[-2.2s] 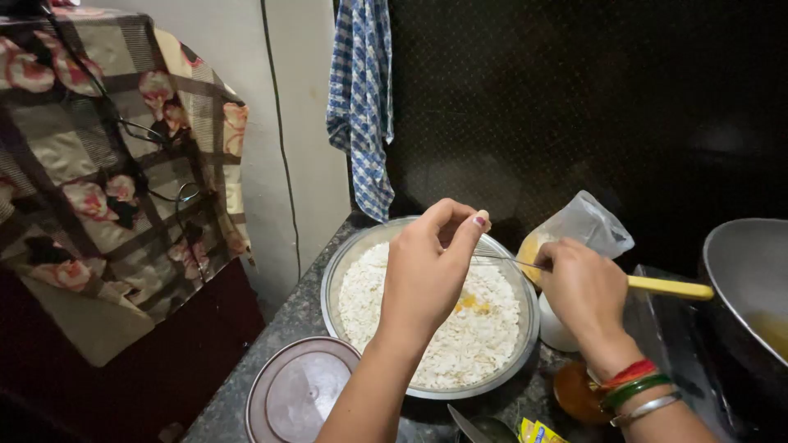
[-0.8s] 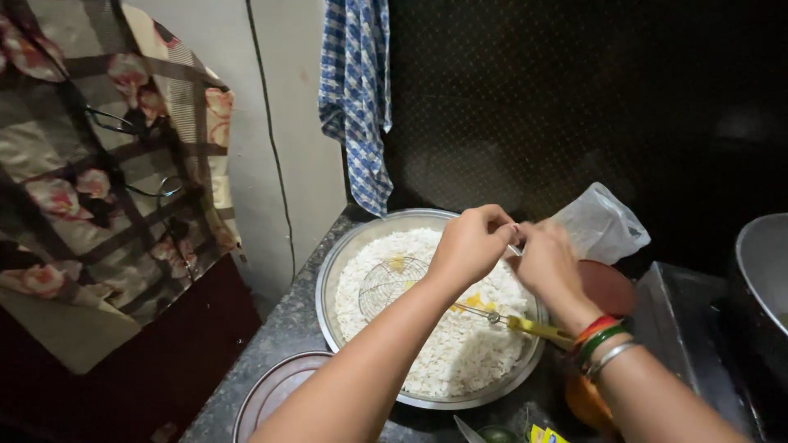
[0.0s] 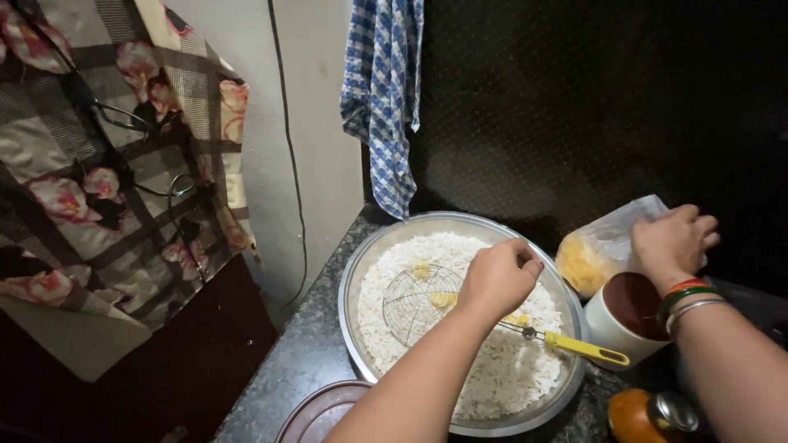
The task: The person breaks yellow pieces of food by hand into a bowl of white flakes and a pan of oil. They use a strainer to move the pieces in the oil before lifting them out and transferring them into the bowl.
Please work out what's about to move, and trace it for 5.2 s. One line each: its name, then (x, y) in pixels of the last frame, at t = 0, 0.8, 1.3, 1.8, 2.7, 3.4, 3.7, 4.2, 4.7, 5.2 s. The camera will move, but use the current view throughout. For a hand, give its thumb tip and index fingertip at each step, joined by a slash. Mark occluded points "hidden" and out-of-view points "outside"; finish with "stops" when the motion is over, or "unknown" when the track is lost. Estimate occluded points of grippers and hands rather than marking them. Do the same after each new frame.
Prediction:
clear plastic bag of yellow pieces: (609, 247) (603, 254) (608, 259) (603, 257) (585, 258) stops
left hand: (537, 264)/(531, 263) (549, 262)/(541, 262) (554, 273)/(547, 270) (554, 275)/(547, 271) (547, 276)/(541, 275) (530, 263)/(528, 267) (538, 262)/(538, 267) stops
right hand: (642, 224)/(677, 217) (602, 257)/(602, 258) (587, 255)/(579, 259) (593, 253)/(588, 257) (621, 223)/(618, 235) (628, 213)/(622, 225) (614, 231)/(622, 245) (583, 256)/(590, 255) (594, 246)/(592, 245) (595, 234)/(596, 237)

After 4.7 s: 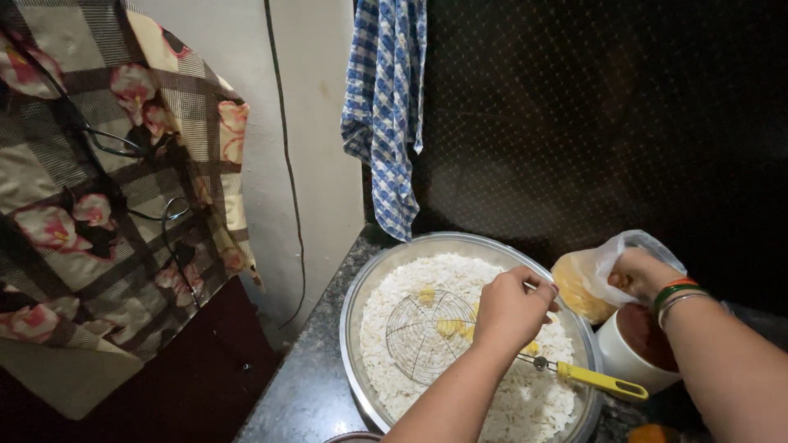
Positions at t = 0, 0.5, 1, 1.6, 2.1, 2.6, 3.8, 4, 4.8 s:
handful of yellow food pieces: hidden hidden (634, 260) (688, 263) outside outside outside outside outside
clear plastic bag of yellow pieces: (600, 277) (598, 278) (603, 306) stops
left hand: (552, 286)/(550, 292) (550, 288)/(547, 295) (540, 288)/(540, 293) (546, 265)/(542, 270) (716, 282)/(691, 287) outside unknown
right hand: (599, 263)/(597, 262) (600, 252)/(602, 254) (625, 246)/(617, 255) (683, 238)/(667, 245) outside outside outside outside outside

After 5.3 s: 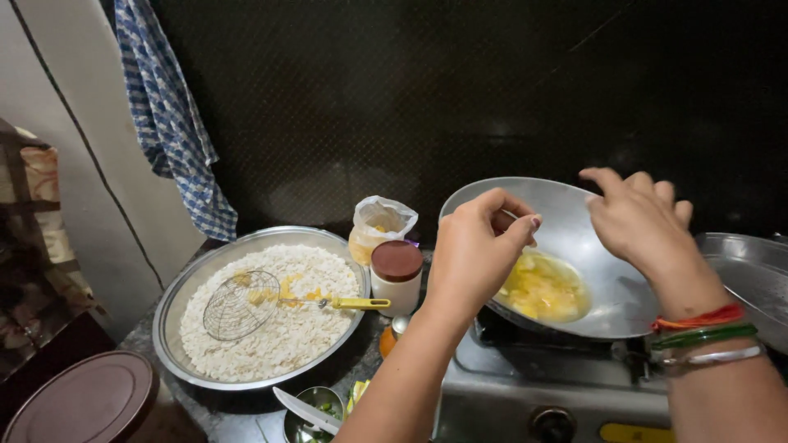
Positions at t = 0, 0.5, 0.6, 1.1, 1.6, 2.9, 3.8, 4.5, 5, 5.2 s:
wire strainer with yellow handle: (292, 300) (292, 300) (292, 300) (284, 310) (330, 251) (665, 231) (638, 266) (632, 264) (661, 260) (645, 255)
left hand: (534, 220)/(527, 221) (419, 230)/(418, 232) (381, 245)/(377, 245) (308, 272)/(310, 273) (270, 192)/(276, 193) (545, 159)/(541, 165) (558, 161)/(554, 168) (585, 161)/(575, 168) (599, 164)/(589, 172) (599, 169)/(585, 176)
right hand: (597, 201)/(591, 178) (425, 197)/(426, 206) (385, 223)/(388, 226) (368, 318)/(364, 304) (358, 264)/(364, 246) (732, 235)/(743, 235) (719, 261)/(719, 267) (696, 262)/(693, 270) (717, 261)/(723, 268) (705, 254)/(702, 271)

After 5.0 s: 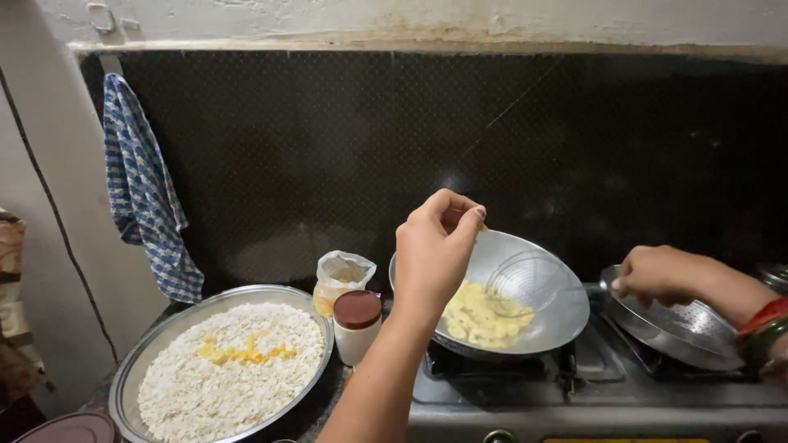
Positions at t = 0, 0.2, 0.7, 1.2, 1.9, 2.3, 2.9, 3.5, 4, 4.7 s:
wire strainer with yellow handle: (569, 288) (553, 284) (553, 301) (535, 286) (543, 305) (567, 261) (539, 288) (533, 291) (545, 287) (549, 276)
left hand: (477, 208)/(475, 214) (478, 212)/(474, 218) (472, 216)/(470, 221) (474, 214)/(474, 222) (473, 215)/(470, 222) (474, 217)/(471, 223) (469, 219)/(469, 226) stops
right hand: (618, 287)/(625, 293) (605, 281)/(607, 296) (606, 288)/(613, 293) (585, 284)/(595, 293) (594, 300)/(601, 301) (621, 277)/(636, 273) (601, 301)/(611, 302) (592, 303)/(598, 302) (606, 303)/(610, 298) (604, 291)/(612, 287)

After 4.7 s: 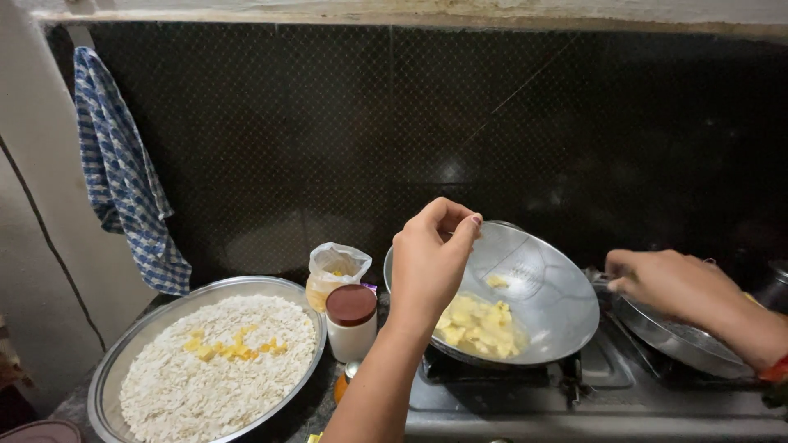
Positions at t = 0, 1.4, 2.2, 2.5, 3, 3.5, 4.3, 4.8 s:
wire strainer with yellow handle: (554, 271) (565, 254) (529, 308) (531, 307) (546, 284) (554, 304) (538, 290) (569, 271)
handful of yellow food pieces: (479, 326) (479, 326) (479, 326) (479, 326) (467, 310) (470, 319) (455, 280) (498, 268)
left hand: (475, 217)/(473, 224) (471, 215)/(469, 222) (466, 218)/(464, 223) stops
right hand: (611, 287)/(618, 283) (628, 271)/(634, 268) (600, 312)/(585, 313) (597, 304)/(588, 313) (621, 288)/(609, 289) (624, 304)/(614, 302) (617, 298)/(602, 305) (616, 280)/(612, 276)

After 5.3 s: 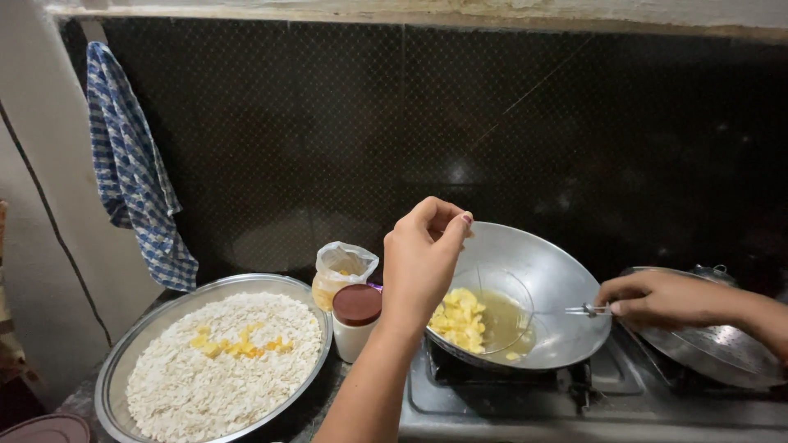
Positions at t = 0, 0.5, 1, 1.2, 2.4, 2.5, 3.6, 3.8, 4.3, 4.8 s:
wire strainer with yellow handle: (544, 311) (529, 315) (533, 278) (536, 281) (527, 303) (525, 302) (544, 277) (560, 285) (581, 305) (531, 281)
handful of yellow food pieces: (459, 319) (449, 314) (458, 268) (462, 268) (450, 309) (447, 303) (459, 261) (475, 282) (496, 324) (449, 292)
left hand: (465, 214)/(463, 221) (460, 217)/(460, 224) (458, 217)/(458, 221) (461, 216)/(459, 221) (462, 218)/(461, 223) (457, 218)/(457, 224) (438, 219)/(441, 225) (442, 218)/(443, 227) (439, 220)/(440, 228) (415, 226)/(417, 230)
right hand: (616, 311)/(605, 314) (599, 314)/(589, 321) (603, 285)/(588, 293) (605, 288)/(591, 295) (598, 307)/(586, 312) (596, 305)/(580, 310) (617, 285)/(604, 292) (637, 291)/(624, 294) (657, 286)/(652, 296) (593, 271)/(582, 282)

